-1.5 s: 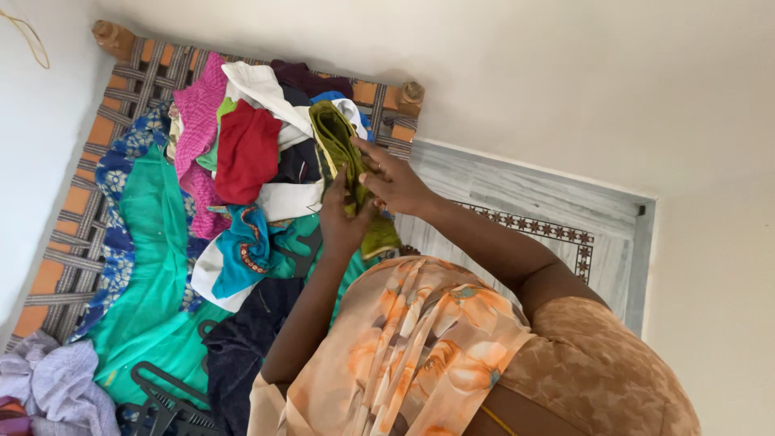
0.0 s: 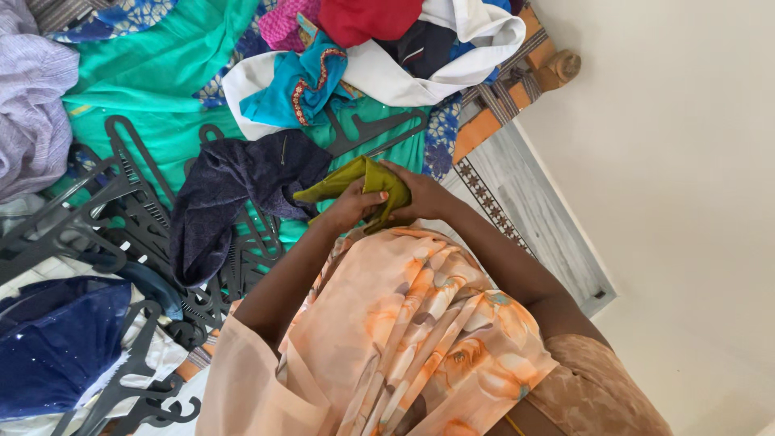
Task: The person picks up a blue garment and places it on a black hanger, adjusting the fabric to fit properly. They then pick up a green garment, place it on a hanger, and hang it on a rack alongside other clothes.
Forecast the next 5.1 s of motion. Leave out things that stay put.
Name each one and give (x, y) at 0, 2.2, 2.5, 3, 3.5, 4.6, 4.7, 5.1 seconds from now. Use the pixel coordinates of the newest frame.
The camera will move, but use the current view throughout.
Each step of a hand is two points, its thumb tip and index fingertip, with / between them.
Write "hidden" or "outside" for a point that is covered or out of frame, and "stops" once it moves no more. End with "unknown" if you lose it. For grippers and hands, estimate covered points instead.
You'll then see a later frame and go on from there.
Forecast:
olive green blouse with gold trim: (357, 188) (399, 154) (397, 139) (402, 137) (348, 140) (211, 181) (217, 184) (212, 194)
black plastic hanger: (367, 128) (367, 128) (367, 128) (356, 166) (259, 186) (177, 113) (186, 112) (141, 161)
dark navy lace garment: (242, 188) outside outside stops
left hand: (383, 193)/(390, 182) outside (326, 185)/(306, 154) (336, 196)/(325, 181) (255, 230)/(246, 220) (235, 241)/(220, 220) (237, 237)/(225, 217) (235, 240)/(205, 228)
right hand: (393, 218)/(383, 160) (425, 161)/(410, 139) (427, 137)/(409, 117) (433, 132)/(415, 115) (383, 139)/(367, 124) (234, 193)/(233, 151) (240, 197)/(234, 167) (212, 242)/(192, 200)

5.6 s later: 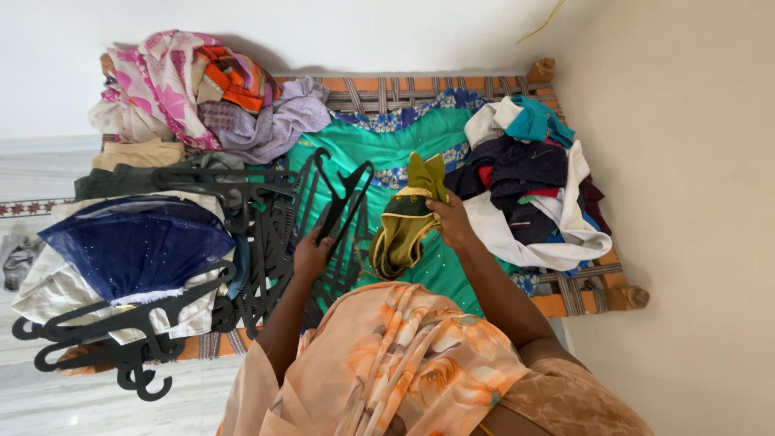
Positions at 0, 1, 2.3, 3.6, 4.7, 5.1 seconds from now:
olive green blouse with gold trim: (409, 218) (363, 231) (324, 189) (371, 218) (348, 191) (382, 201)
black plastic hanger: (340, 203) hidden (329, 268) (329, 250) (360, 180) (354, 184)
left hand: (329, 240)/(321, 225) (359, 224)/(351, 212) (283, 151)/(277, 146) (314, 290)/(303, 284) (336, 238)/(339, 227) (340, 231)/(341, 211)
right hand: (428, 203)/(425, 188) (397, 207)/(399, 180) (351, 163)/(351, 150) (404, 219)/(402, 218) (349, 251)/(344, 218) (352, 236)/(348, 220)

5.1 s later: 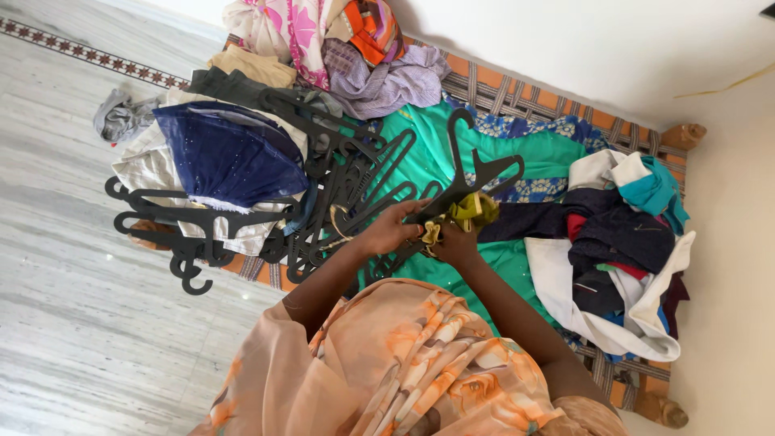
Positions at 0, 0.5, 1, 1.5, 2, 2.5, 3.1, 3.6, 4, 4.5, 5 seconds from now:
olive green blouse with gold trim: (469, 214) (454, 228) (462, 242) (494, 227) (476, 184) (472, 190) (451, 193) (455, 182) (442, 193) (462, 222) (479, 204)
black plastic hanger: (458, 194) (461, 218) (449, 226) (477, 199) (477, 164) (493, 192) (491, 182) (495, 185) (510, 177) (485, 173) (495, 173)
left hand: (420, 229)/(428, 210) (412, 227)/(407, 222) (410, 230)/(408, 222) (434, 226)/(432, 228) (432, 209)/(430, 209) (456, 254)/(456, 235) (435, 203)/(431, 217) (447, 193)/(447, 188) (413, 194)/(417, 186) (457, 193)/(451, 170) (440, 169)/(423, 142)
right hand: (424, 234)/(428, 219) (430, 248)/(420, 237) (429, 265)/(413, 251) (442, 250)/(440, 233) (474, 209)/(490, 191) (469, 211)/(486, 193) (477, 210)/(480, 194) (476, 209)/(486, 197) (491, 205)/(498, 195) (492, 210)/(493, 202) (508, 215)/(515, 200)

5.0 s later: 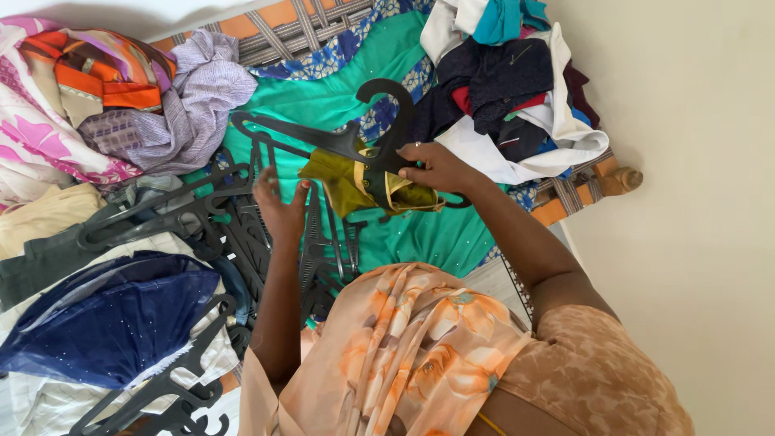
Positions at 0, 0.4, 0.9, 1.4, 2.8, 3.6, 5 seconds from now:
olive green blouse with gold trim: (369, 184) (382, 182) (383, 161) (395, 189) (417, 279) (393, 243) (396, 273)
black plastic hanger: (357, 148) (346, 153) (352, 141) (374, 172) (388, 269) (370, 246) (376, 189)
left hand: (309, 180)/(271, 169) (285, 181)/(207, 158) (315, 199)/(314, 201) (328, 220)/(326, 224) (352, 298)/(344, 308) (333, 288)/(332, 295) (360, 230)/(348, 225)
right hand: (401, 174)/(396, 153) (396, 149)/(385, 135) (418, 110)/(419, 101) (404, 191)/(414, 183) (450, 241)/(470, 231) (419, 231)/(437, 199) (410, 262)/(403, 259)

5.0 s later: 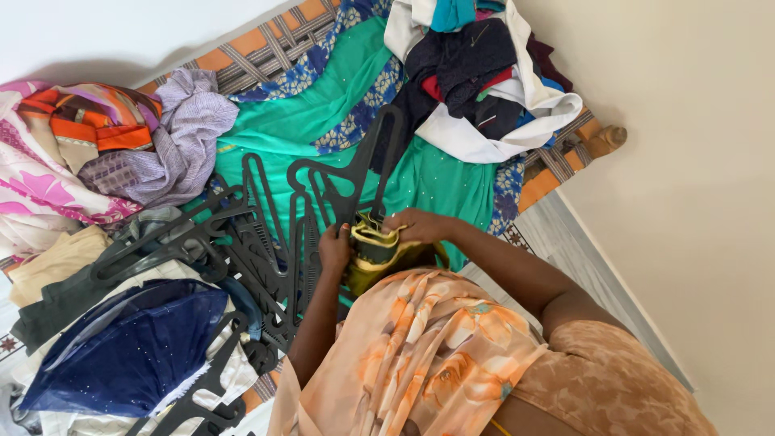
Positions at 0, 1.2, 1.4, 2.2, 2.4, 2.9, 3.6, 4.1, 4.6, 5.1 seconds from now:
olive green blouse with gold trim: (385, 254) (471, 193) (472, 198) (376, 197) (344, 199) (361, 196) (321, 221) (351, 259) (292, 147) (355, 208)
black plastic hanger: (357, 182) (250, 220) (284, 212) (259, 212) stops
left hand: (348, 224)/(337, 222) (285, 243)/(290, 250) (302, 241)/(288, 243) (330, 216)/(331, 197) (352, 205)/(346, 191) (385, 231)/(342, 199) (339, 245)/(330, 235) (329, 254)/(325, 239) (302, 212)/(299, 193) (343, 281)/(332, 275)
right hand: (397, 241)/(390, 240) (538, 110)/(534, 117) (509, 133)/(502, 132) (434, 178)/(429, 177) (418, 185)/(419, 178) (376, 210)/(363, 184) (356, 239)/(339, 230) (379, 230)/(371, 215) (355, 172)/(339, 168) (409, 242)/(405, 232)

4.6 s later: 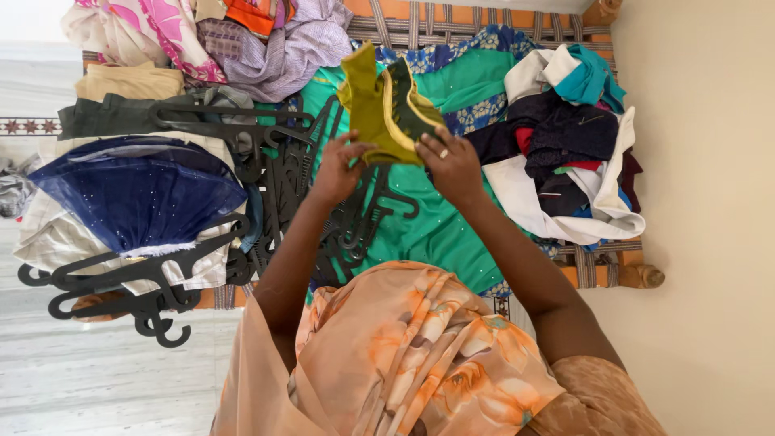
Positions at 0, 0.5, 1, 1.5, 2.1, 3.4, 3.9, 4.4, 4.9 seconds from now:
olive green blouse with gold trim: (387, 109) (395, 197) (396, 195) (394, 198) (390, 200) (380, 185) (377, 183) (398, 187) (403, 190)
left hand: (364, 166)/(372, 148) (347, 251)/(339, 241) (371, 178)/(357, 170) (366, 166)/(362, 162) (365, 176)/(364, 173) (350, 183)/(345, 182) (350, 186)/(347, 184) (392, 192)/(394, 172) (392, 196)/(394, 185)
right hand: (431, 160)/(420, 148) (424, 253)/(424, 243) (402, 171)/(403, 160) (404, 175)/(406, 166) (438, 189)/(439, 187) (440, 158)/(443, 156) (392, 194)/(394, 191) (417, 183)/(411, 192) (430, 191)/(423, 194)

